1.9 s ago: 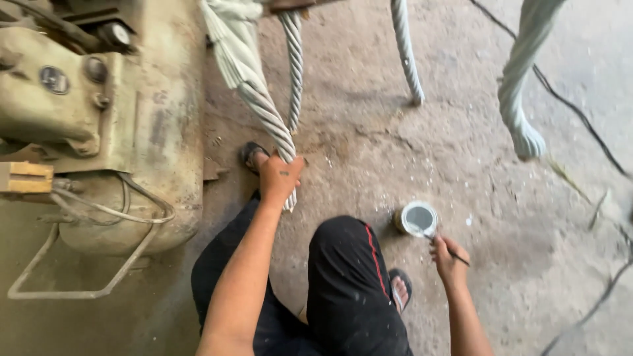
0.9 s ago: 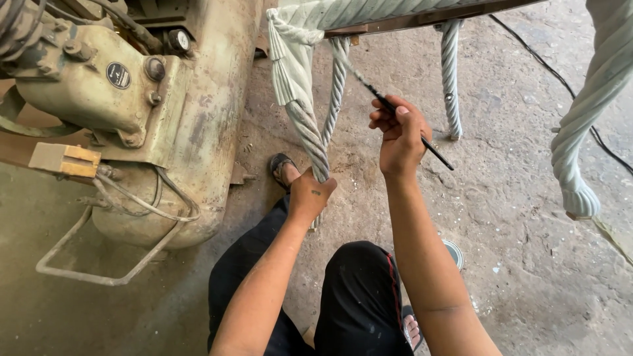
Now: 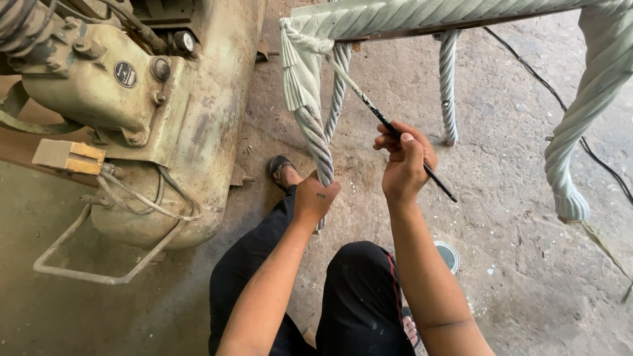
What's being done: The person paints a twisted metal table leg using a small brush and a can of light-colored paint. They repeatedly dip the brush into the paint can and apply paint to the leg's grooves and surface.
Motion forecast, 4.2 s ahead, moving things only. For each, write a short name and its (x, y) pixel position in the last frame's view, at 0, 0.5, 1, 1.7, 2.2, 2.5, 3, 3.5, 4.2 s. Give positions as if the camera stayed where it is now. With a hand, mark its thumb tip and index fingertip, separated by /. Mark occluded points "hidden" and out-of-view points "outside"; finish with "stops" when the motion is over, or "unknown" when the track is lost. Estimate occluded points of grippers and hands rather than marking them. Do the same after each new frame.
thin black-handled paintbrush: (392, 130) (394, 134) (387, 140) (408, 161) (416, 195) (404, 181) (362, 172) (476, 283) (462, 280)
left hand: (335, 188)/(329, 187) (336, 191)/(330, 189) (337, 193)/(331, 191) (337, 193)/(333, 191) (339, 193)/(334, 192) (342, 200)/(337, 198) (340, 205)/(336, 204) (344, 224)/(329, 217) (320, 212)/(332, 228)
right hand: (405, 139)/(394, 126) (408, 144)/(396, 131) (400, 151)/(390, 137) (412, 163)/(399, 153) (419, 199)/(403, 184) (407, 183)/(393, 170) (365, 170)/(352, 157) (477, 275)/(476, 277) (459, 275)/(458, 271)

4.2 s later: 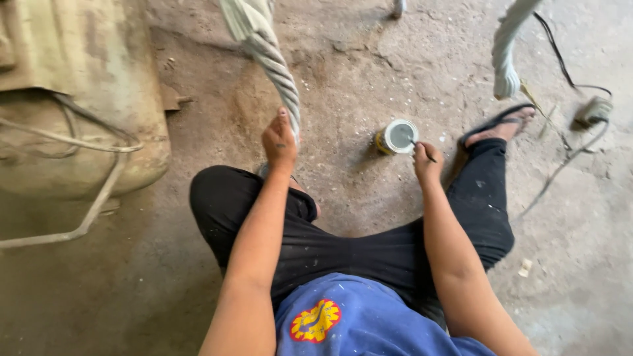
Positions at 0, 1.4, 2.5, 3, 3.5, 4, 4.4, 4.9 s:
thin black-handled paintbrush: (421, 149) (308, 136) (297, 141) (329, 134) (340, 136) (368, 131) (366, 109) (371, 113)
left hand: (282, 108)/(297, 125) (281, 104)/(296, 113) (279, 100)/(294, 107) (280, 103)/(300, 121) (282, 107)/(302, 124) stops
right hand: (419, 145)/(417, 143) (312, 145)/(306, 137) (298, 148)/(289, 139) (320, 115)/(310, 111) (344, 135)/(334, 130) (374, 129)/(362, 125) (379, 107)/(366, 102) (384, 111)/(373, 109)

